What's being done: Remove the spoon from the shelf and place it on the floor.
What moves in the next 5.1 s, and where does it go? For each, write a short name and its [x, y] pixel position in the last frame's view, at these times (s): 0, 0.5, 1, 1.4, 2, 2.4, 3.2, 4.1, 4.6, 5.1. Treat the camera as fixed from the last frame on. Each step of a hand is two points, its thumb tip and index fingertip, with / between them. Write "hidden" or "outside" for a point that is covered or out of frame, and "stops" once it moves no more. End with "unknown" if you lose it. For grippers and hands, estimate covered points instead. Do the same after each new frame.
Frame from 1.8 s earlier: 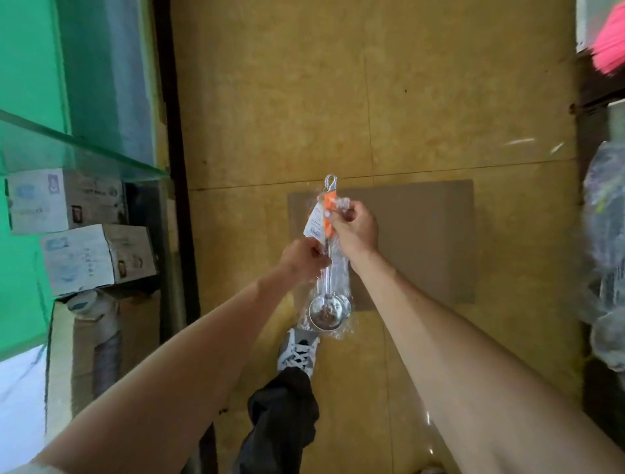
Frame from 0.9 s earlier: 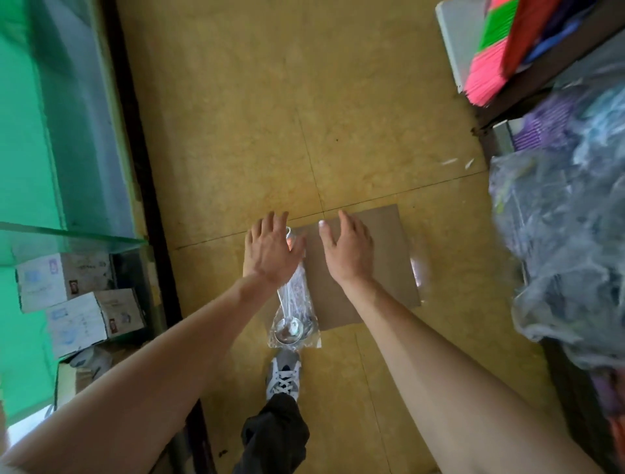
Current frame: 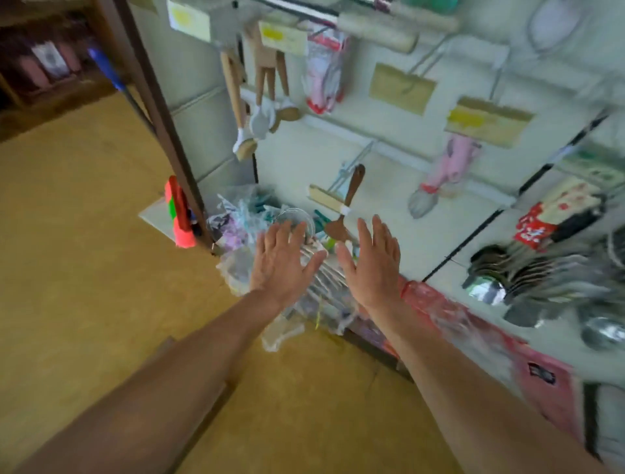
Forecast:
orange-handled steel ladle with red-striped label: hidden outside outside outside outside outside outside [246, 272] [37, 346] outside
left hand: [323, 249]/[302, 223] [622, 323]/[586, 283] outside outside outside outside outside [253, 282]/[252, 273] [63, 358]/[64, 351] [16, 446]/[14, 444]
right hand: [341, 240]/[361, 220] [624, 313]/outside outside outside outside outside outside [238, 239]/[246, 231] [30, 317]/[42, 308] outside

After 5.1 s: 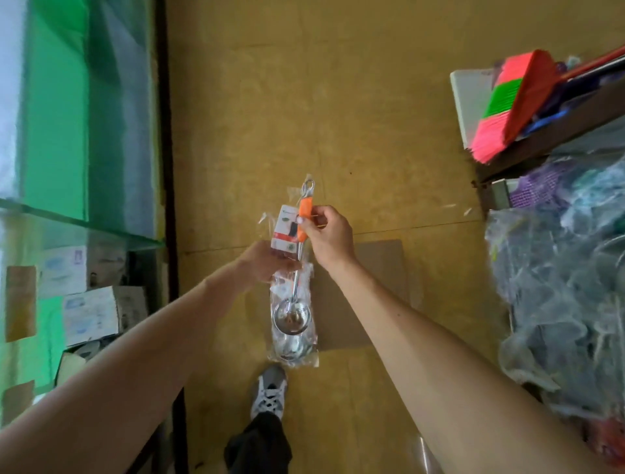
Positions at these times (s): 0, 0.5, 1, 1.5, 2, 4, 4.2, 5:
orange-handled steel ladle with red-striped label: [299, 258] [299, 303] [298, 304] [293, 310] stops
left hand: [300, 266]/[297, 260] [292, 311]/[283, 302] [290, 292]/[277, 280] [377, 256]/[354, 218] outside unknown
right hand: [300, 218]/[305, 216] [303, 279]/[308, 275] [306, 279]/[313, 272] [391, 258]/[413, 238] outside unknown

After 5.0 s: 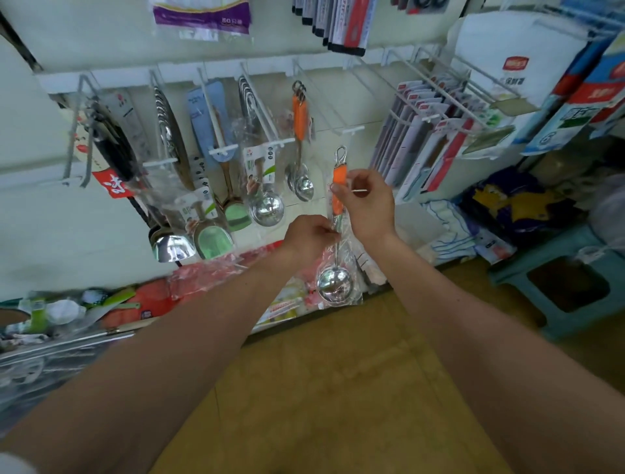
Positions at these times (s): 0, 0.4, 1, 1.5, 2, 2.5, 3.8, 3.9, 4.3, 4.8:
orange-handled steel ladle in plastic wrap: [337, 226] [217, 264] outside hidden outside outside outside outside hidden hidden
left hand: [338, 238]/[334, 239] [216, 274]/[210, 277] outside unknown
right hand: [332, 187]/[346, 179] [191, 226]/[201, 218] outside unknown

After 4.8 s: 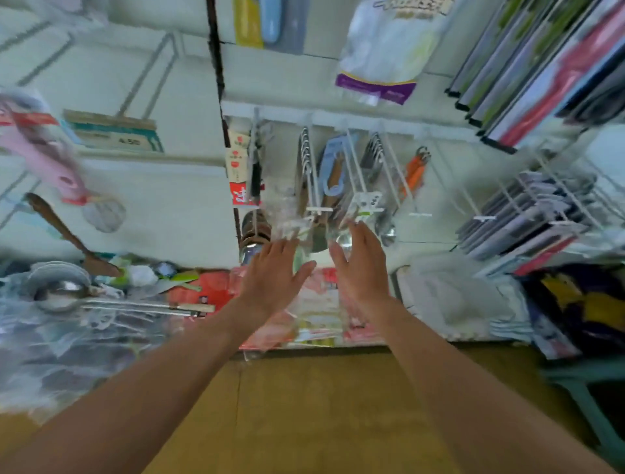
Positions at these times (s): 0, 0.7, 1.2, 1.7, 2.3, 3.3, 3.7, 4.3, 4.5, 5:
orange-handled steel ladle in plastic wrap: [405, 195] [405, 195] [409, 203] [423, 231] [433, 279] outside outside outside outside outside

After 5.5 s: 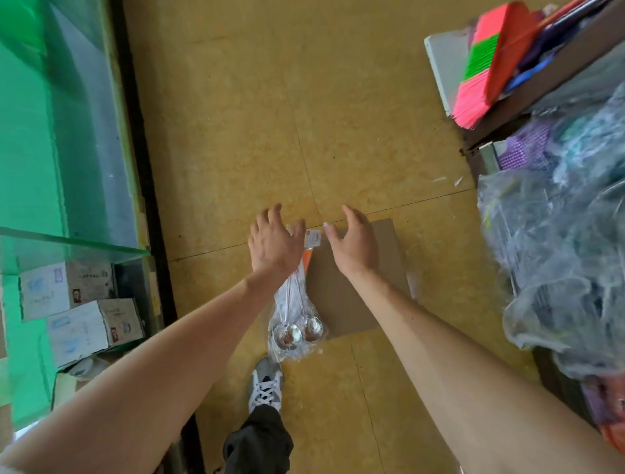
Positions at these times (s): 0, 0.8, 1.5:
left hand: [299, 217]/[275, 202] outside unknown
right hand: [328, 224]/[344, 208] outside unknown

